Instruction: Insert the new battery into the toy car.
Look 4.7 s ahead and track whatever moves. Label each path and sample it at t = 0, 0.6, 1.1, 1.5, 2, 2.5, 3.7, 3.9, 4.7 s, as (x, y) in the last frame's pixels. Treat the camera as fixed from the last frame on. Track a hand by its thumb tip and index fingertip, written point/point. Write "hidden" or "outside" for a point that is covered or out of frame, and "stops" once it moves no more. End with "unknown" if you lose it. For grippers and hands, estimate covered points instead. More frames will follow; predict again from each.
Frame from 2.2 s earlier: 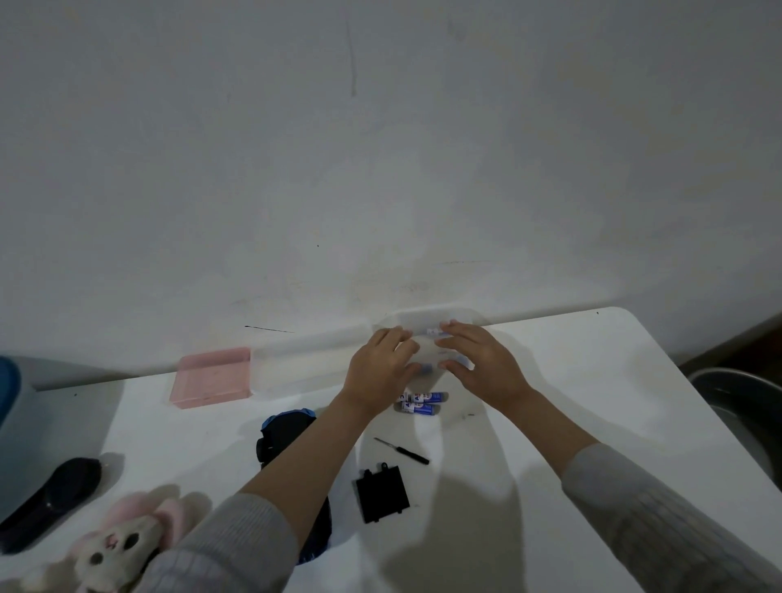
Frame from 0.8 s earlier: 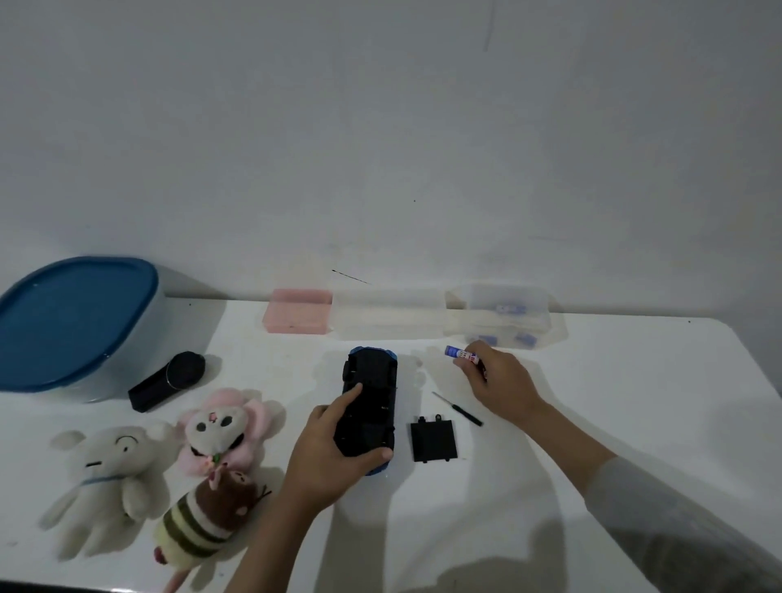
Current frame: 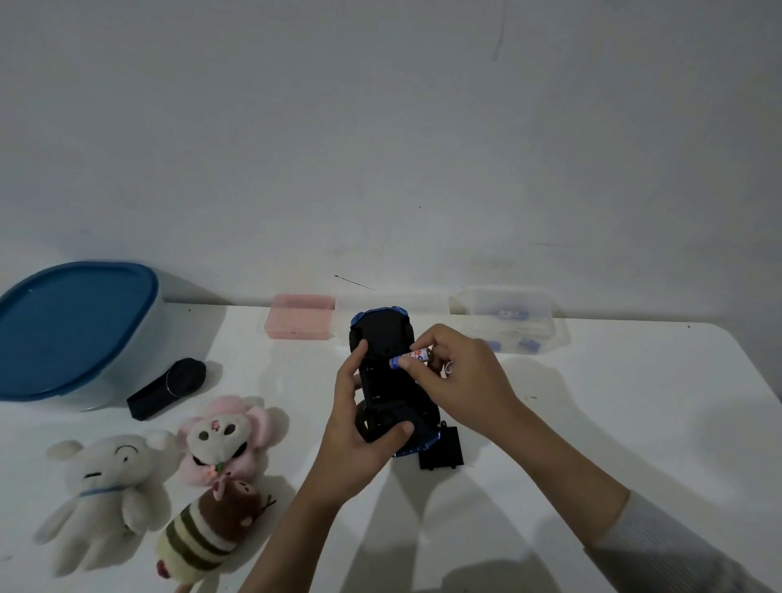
blue toy car: (391, 381) (392, 380) (381, 375) (388, 378) (389, 374) (376, 364) stops
blue and white battery: (411, 358) (390, 364) (373, 361) (383, 365) (381, 361) (366, 351) (358, 354) (362, 356) (366, 357)
blue and white battery: hidden hidden hidden hidden hidden (387, 372) (382, 346) (374, 348) (370, 371)
left hand: (409, 426)/(370, 343) (417, 433)/(376, 352) (405, 428)/(362, 347) (409, 429)/(369, 352) (412, 422)/(369, 348) (398, 412)/(352, 341) (398, 412)/(349, 341) (402, 411)/(353, 342) (400, 413)/(355, 346)
right hand: (400, 357)/(417, 355) (382, 355)/(416, 362) (370, 353)/(393, 359) (382, 331)/(409, 360) (393, 345)/(397, 363) (390, 374)/(384, 361) (391, 347)/(376, 340) (383, 352)/(374, 346) (355, 366)/(366, 359)

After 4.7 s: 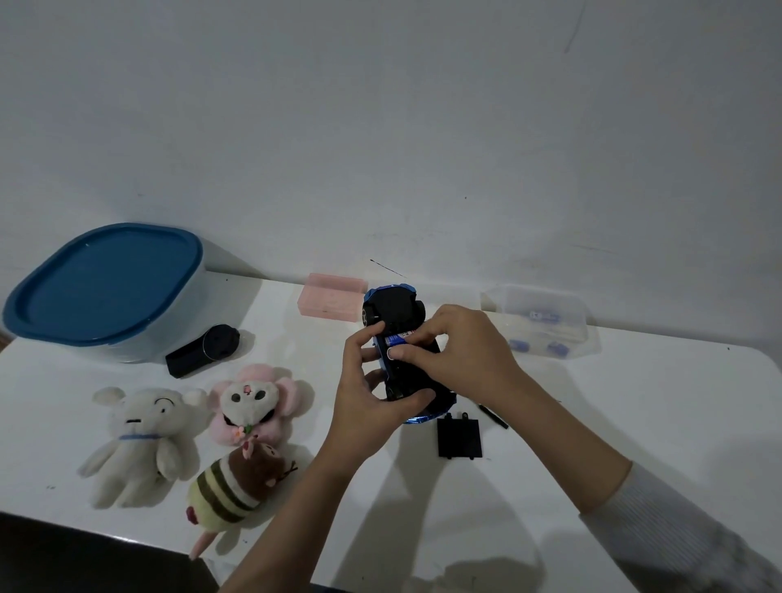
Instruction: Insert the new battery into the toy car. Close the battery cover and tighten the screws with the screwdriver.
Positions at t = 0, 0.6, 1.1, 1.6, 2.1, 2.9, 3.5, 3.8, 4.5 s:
blue toy car: (403, 348) (406, 346) (409, 348) (396, 341) (388, 359) (388, 411) (389, 405) (396, 394) (405, 390)
blue and white battery: (401, 339) (404, 330) (406, 334) (393, 326) (388, 347) (387, 396) (386, 388) (384, 377) hidden
blue and white battery: (403, 352) (403, 346) (407, 347) (398, 340) (392, 361) (389, 409) (389, 402) (383, 391) hidden
blue and white battery: hidden hidden (429, 343) (410, 348) (398, 372) (392, 423) (391, 415) (395, 405) hidden
black battery cover: (458, 437) (458, 437) (458, 437) (458, 437) (458, 437) (457, 436) (457, 395) (418, 380) (401, 385)
left hand: (430, 397)/(391, 326) (426, 392)/(390, 323) (429, 392)/(393, 324) (422, 385)/(378, 319) (411, 408)/(374, 339) (403, 457)/(374, 388) (398, 450)/(373, 377) (401, 436)/(383, 362) (408, 431)/(387, 355)
right hand: (390, 345)/(400, 341) (403, 333)/(438, 323) (427, 361)/(424, 328) (423, 343)/(422, 332) (415, 370)/(411, 370) (462, 440)/(469, 410) (474, 393)/(481, 382) (437, 376)/(444, 363) (420, 375)/(424, 359)

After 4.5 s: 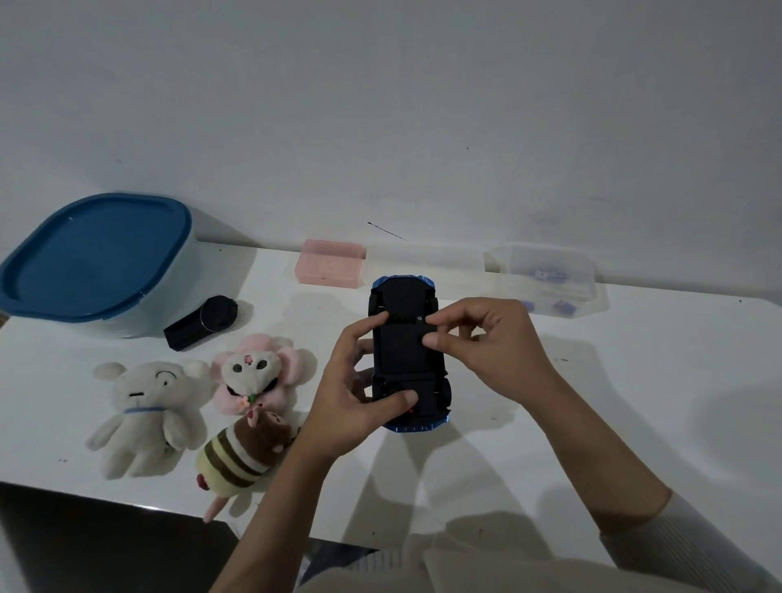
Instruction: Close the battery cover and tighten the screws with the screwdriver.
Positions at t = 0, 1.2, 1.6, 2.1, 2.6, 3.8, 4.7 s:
blue toy car: (408, 353) (421, 365) (417, 363) (425, 358) (434, 355) (440, 345) (434, 350)
black battery cover: (404, 348) (423, 360) (421, 356) (430, 350) (440, 345) (446, 334) (440, 341)
small black screwdriver: hidden hidden (493, 372) (507, 310) (501, 297) (502, 295) (479, 292)
left hand: (413, 395)/(388, 319) (405, 359)/(417, 337) (399, 357)/(413, 326) (406, 351)/(418, 316) (416, 344)/(423, 307) (430, 336)/(430, 293) (420, 339)/(423, 298)
right hand: (424, 338)/(427, 322) (461, 343)/(466, 334) (499, 387)/(507, 377) (515, 329)/(514, 322) (504, 297)/(493, 300) (497, 299)/(488, 297) (472, 292)/(463, 291)

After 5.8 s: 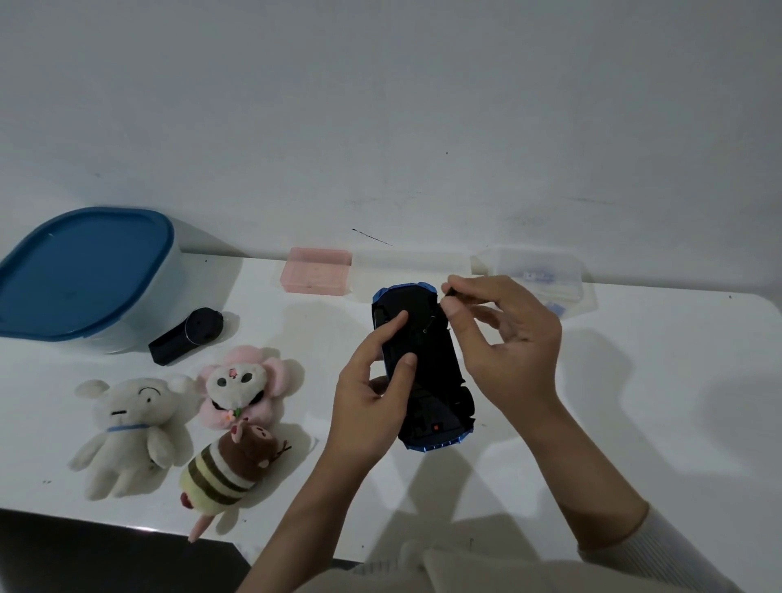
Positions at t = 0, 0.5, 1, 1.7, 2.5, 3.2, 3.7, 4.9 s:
blue toy car: (422, 367) (423, 370) (427, 373) (425, 372) (417, 376) (417, 375) (413, 375) (408, 377)
black battery cover: (423, 358) (425, 361) (428, 365) (427, 364) (418, 368) (417, 368) (414, 369) (408, 370)
small black screwdriver: (442, 303) (442, 308) (443, 313) (441, 308) (440, 316) (433, 318) (432, 319) (455, 326)
left hand: (407, 355)/(409, 313) (409, 358)/(412, 316) (412, 361)/(415, 320) (410, 361)/(413, 319) (403, 362)/(404, 322) (402, 362)/(401, 323) (398, 362)/(397, 324) (393, 372)/(391, 326)
right hand: (450, 298)/(450, 279) (449, 300)/(456, 271) (450, 299)/(453, 281) (443, 300)/(447, 281) (454, 303)/(452, 277) (448, 306)/(439, 289) (441, 312)/(437, 285) (455, 333)/(443, 324)

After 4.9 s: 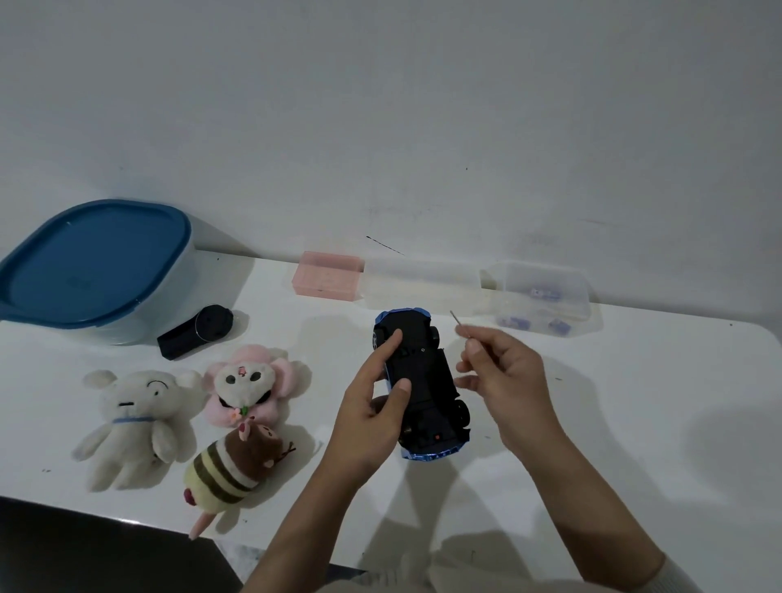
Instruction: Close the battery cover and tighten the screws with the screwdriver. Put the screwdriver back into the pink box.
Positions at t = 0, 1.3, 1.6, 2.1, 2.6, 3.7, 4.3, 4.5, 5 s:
blue toy car: (419, 384) (398, 383) (388, 382) stops
small black screwdriver: (468, 336) (460, 351) (418, 326) (336, 304) (336, 291) (320, 282) hidden hidden hidden
left hand: (405, 378)/(407, 332) (415, 384)/(394, 335) (388, 365)/(352, 328) (300, 290)/(282, 254) (313, 290)/(314, 250) (313, 295)/(297, 238) (306, 294)/(300, 284) (306, 292)/(304, 281) (67, 236)/(27, 213)
right hand: (468, 343)/(457, 334) (453, 357)/(449, 349) (413, 333)/(408, 324) (332, 298)/(327, 308) (333, 283)/(334, 300) (342, 254)/(333, 241) (349, 308)/(329, 296) (340, 290)/(329, 287) (148, 270)/(162, 250)

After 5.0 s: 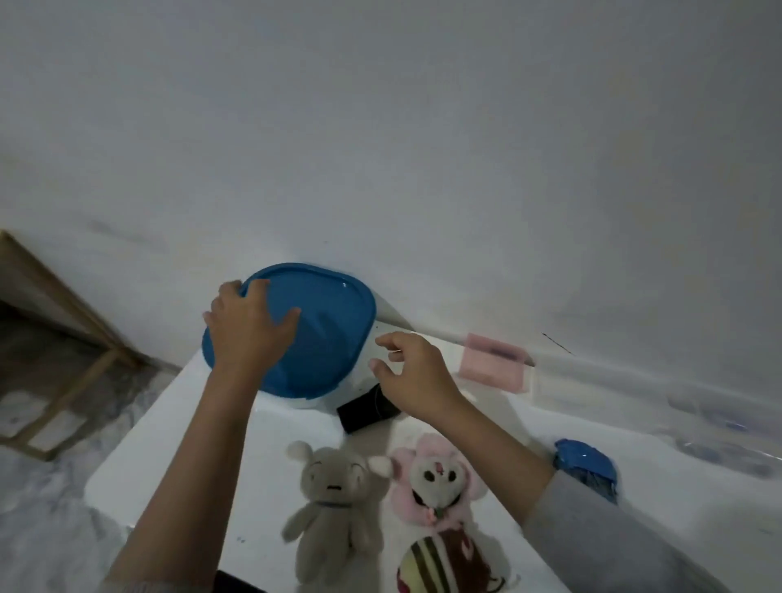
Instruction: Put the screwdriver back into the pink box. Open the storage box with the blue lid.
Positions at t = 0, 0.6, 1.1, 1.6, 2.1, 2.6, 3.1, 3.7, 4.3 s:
left hand: (295, 309)/(262, 283) (241, 357)/(221, 334) (242, 356)/(222, 329) (244, 363)/(215, 329) (246, 357)/(225, 316) (246, 359)/(228, 309) (228, 321)/(228, 325) (226, 315)/(233, 307) (220, 308)/(227, 291)
right hand: (372, 357)/(376, 334) (321, 381)/(341, 350) (324, 380)/(342, 344) (325, 382)/(344, 344) (324, 384)/(351, 343) (325, 376)/(346, 341) (338, 370)/(356, 362) (347, 360)/(351, 355) (343, 349)/(365, 326)

